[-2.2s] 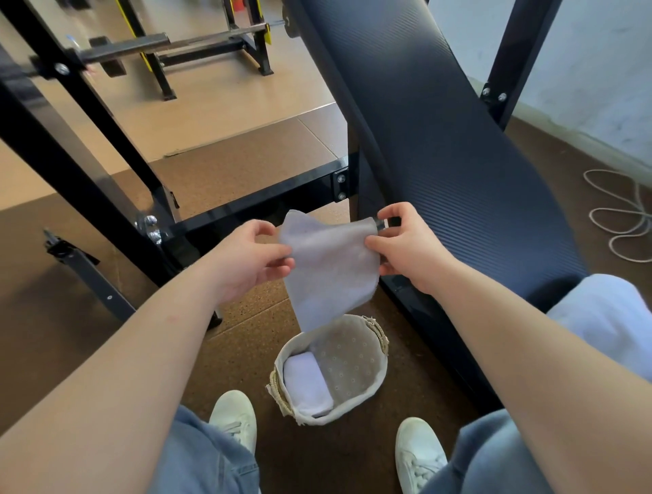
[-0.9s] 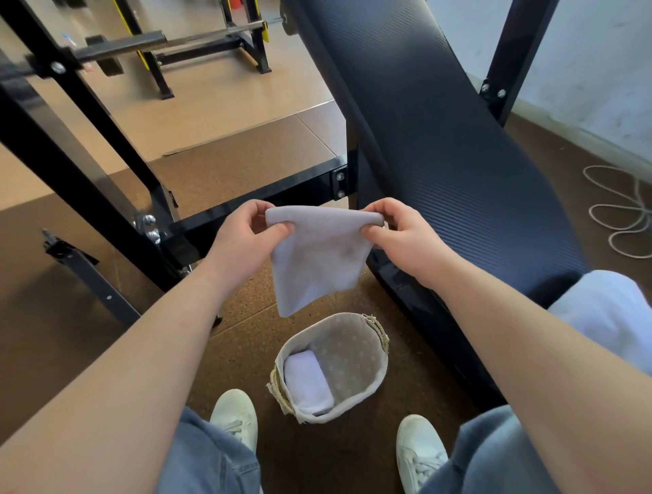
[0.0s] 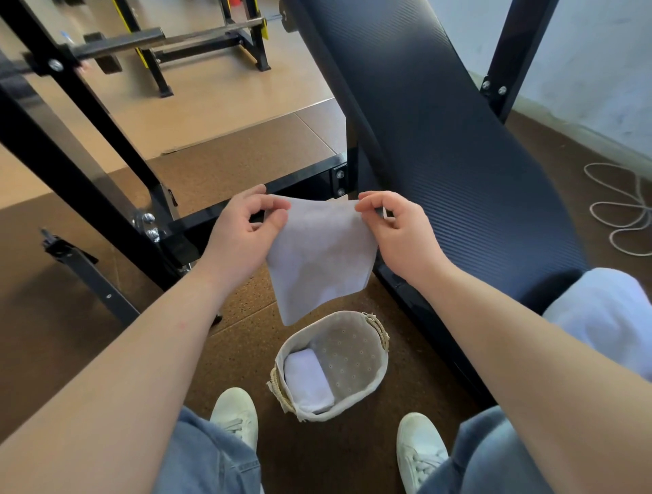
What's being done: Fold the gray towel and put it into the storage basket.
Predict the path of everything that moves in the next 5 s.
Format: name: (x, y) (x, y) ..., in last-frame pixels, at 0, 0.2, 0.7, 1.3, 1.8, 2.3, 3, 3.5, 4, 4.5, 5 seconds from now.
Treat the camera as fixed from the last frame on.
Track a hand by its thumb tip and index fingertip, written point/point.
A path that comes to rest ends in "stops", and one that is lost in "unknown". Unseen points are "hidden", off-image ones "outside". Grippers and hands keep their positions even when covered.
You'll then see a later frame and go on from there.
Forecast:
gray towel: (320, 255) (321, 250) (320, 250) (322, 253) (320, 245) (323, 236) (324, 270) (332, 318) (340, 350) (335, 371) (327, 376)
left hand: (284, 208)/(290, 202) (293, 239)/(295, 205) (291, 248)/(296, 204) (288, 222)/(280, 190) (303, 262)/(288, 211) (288, 244)/(294, 213) (284, 256)/(277, 225) (300, 282)/(298, 250) (304, 347)/(307, 330) (306, 377)/(309, 353) (312, 388)/(304, 352)
right hand: (367, 208)/(354, 204) (354, 238)/(343, 207) (354, 238)/(343, 208) (362, 216)/(354, 193) (347, 260)/(337, 213) (363, 248)/(344, 217) (349, 301)/(338, 241) (311, 306)/(310, 272) (334, 332)/(329, 310) (332, 352)/(330, 336) (330, 377)/(314, 346)

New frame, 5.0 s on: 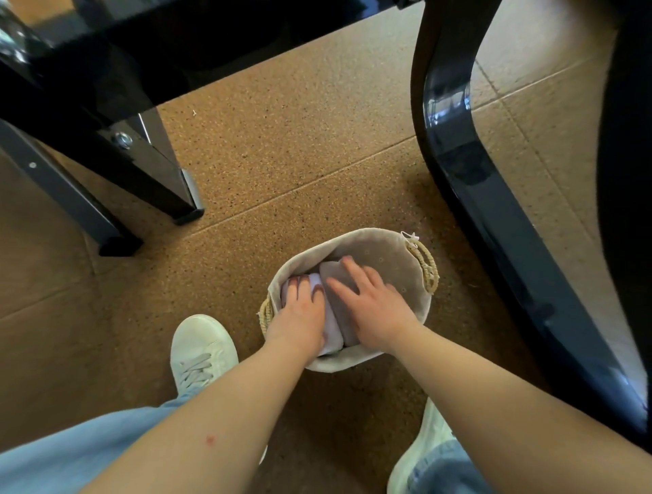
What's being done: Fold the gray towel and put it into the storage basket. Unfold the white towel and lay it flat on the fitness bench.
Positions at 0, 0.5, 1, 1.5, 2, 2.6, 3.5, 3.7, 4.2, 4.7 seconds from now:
gray towel: (341, 301) (342, 299) (354, 304) stops
left hand: (323, 325)/(316, 276) (327, 330)/(316, 273) (353, 332)/(339, 264) (486, 368)/(483, 234) outside outside unknown
right hand: (349, 316)/(330, 273) (352, 323)/(325, 272) (365, 306)/(363, 235) (520, 356)/(586, 184) unknown

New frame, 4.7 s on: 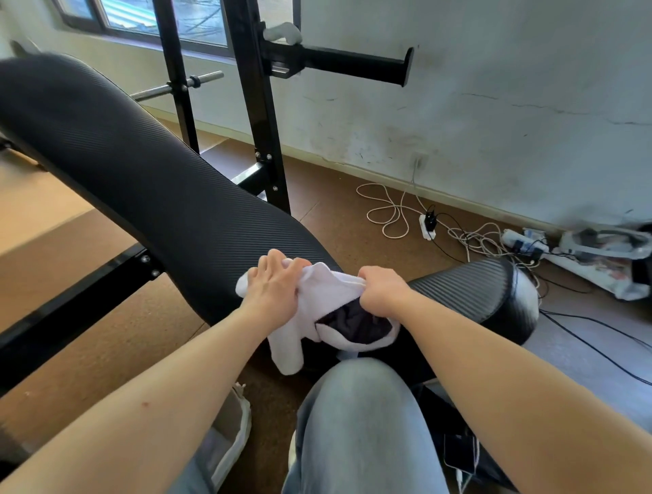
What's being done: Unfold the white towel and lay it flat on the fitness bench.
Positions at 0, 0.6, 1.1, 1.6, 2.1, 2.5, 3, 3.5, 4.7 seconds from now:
white towel: (306, 306) (299, 313) (302, 316) (300, 317) (291, 316) (278, 299) (277, 297) (279, 302) (297, 308)
dark purple towel: (354, 324) (354, 324) (334, 327) (339, 324) (329, 314) (322, 271) (342, 304) (343, 313) (366, 338)
left hand: (291, 285)/(305, 263) (324, 330)/(316, 290) (302, 286)/(298, 284) (299, 306)/(317, 276) (289, 291)/(289, 285) (222, 279)/(225, 265) (285, 305)/(278, 256) (286, 316)/(289, 299) (269, 288)/(273, 257)
right hand: (370, 295)/(362, 291) (361, 291)/(367, 270) (334, 342)/(332, 289) (345, 354)/(328, 302) (355, 296)/(340, 293) (364, 267)/(360, 261) (368, 289)/(354, 282) (360, 318)/(334, 301) (324, 290)/(320, 256)

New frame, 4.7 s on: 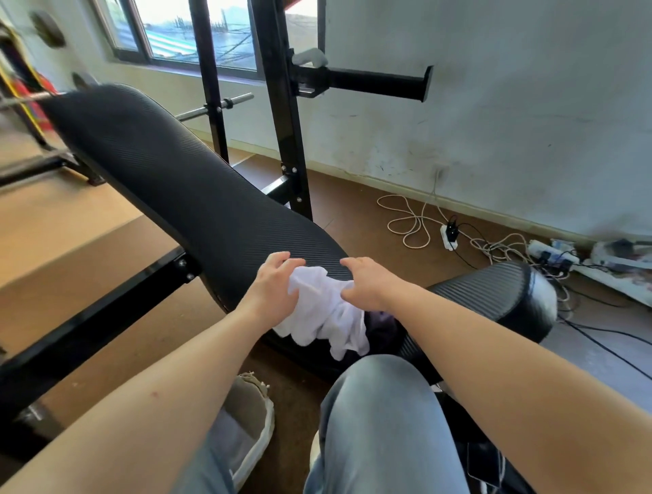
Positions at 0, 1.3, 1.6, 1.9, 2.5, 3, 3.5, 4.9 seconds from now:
white towel: (321, 309) (306, 305) (302, 305) (299, 311) (309, 294) (294, 268) (296, 225) (254, 147)
left hand: (296, 287)/(300, 259) (304, 290)/(292, 244) (274, 239)/(276, 237) (301, 227)/(297, 233) (267, 219)/(272, 225) (217, 216)/(215, 215) (134, 80)/(126, 80) outside/(82, 1)
right hand: (347, 289)/(344, 259) (318, 238)/(319, 251) (325, 246)/(321, 223) (304, 236)/(291, 232) (291, 199)/(285, 200) (367, 142)/(356, 139) (383, 22)/(376, 26) (300, 18)/outside

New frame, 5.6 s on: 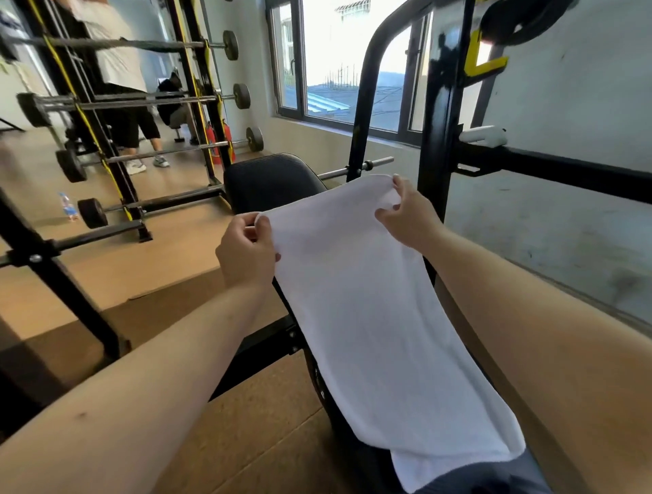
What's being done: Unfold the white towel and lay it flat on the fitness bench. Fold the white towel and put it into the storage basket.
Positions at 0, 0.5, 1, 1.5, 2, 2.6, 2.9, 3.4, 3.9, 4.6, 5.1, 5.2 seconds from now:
white towel: (382, 331) (343, 304) (333, 295) (362, 321) (362, 321) (353, 315) (355, 314) (347, 297) (342, 278) (319, 263) stops
left hand: (258, 212)/(258, 213) (238, 212)/(235, 213) (245, 212)/(236, 200) (291, 248)/(296, 232) (375, 333)/(384, 318) outside/(412, 463) (413, 453)/(410, 449) (352, 328)/(348, 329) (286, 250)/(283, 254) (241, 211)/(246, 217) (239, 216)/(241, 218) (238, 213)/(240, 213)
right hand: (380, 209)/(396, 173) (337, 216)/(354, 186) (321, 222)/(335, 197) (354, 244)/(367, 217) (426, 332)/(434, 297) (484, 403)/(471, 385) (502, 384)/(484, 369) (485, 313)/(468, 289) (430, 233)/(426, 229) (352, 181)/(347, 182) (332, 197)/(329, 199) (336, 191)/(333, 194)

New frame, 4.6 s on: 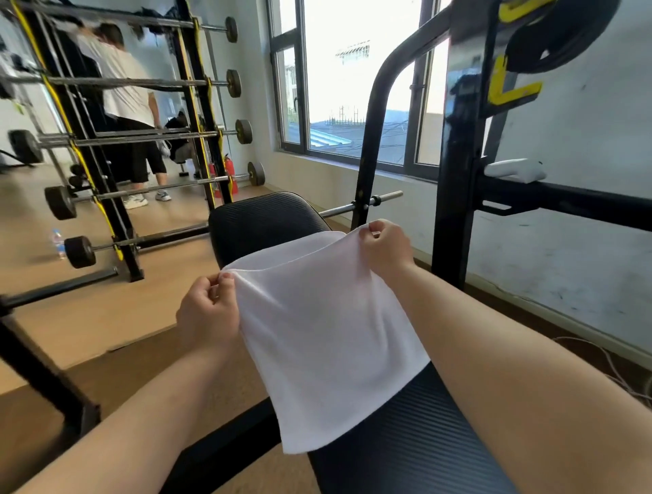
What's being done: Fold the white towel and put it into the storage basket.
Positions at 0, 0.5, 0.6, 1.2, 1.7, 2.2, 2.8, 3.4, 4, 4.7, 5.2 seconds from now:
white towel: (326, 336) (321, 336) (321, 334) (315, 298) (294, 383) outside outside outside outside outside outside
left hand: (223, 271)/(230, 277) (222, 275)/(226, 276) (221, 271)/(224, 270) (184, 227)/(188, 222) outside/(18, 251) outside outside outside outside outside outside
right hand: (367, 227)/(360, 228) (341, 245)/(337, 247) (347, 238)/(342, 241) (395, 175)/(392, 179) (464, 180)/(457, 175) outside outside outside outside outside outside

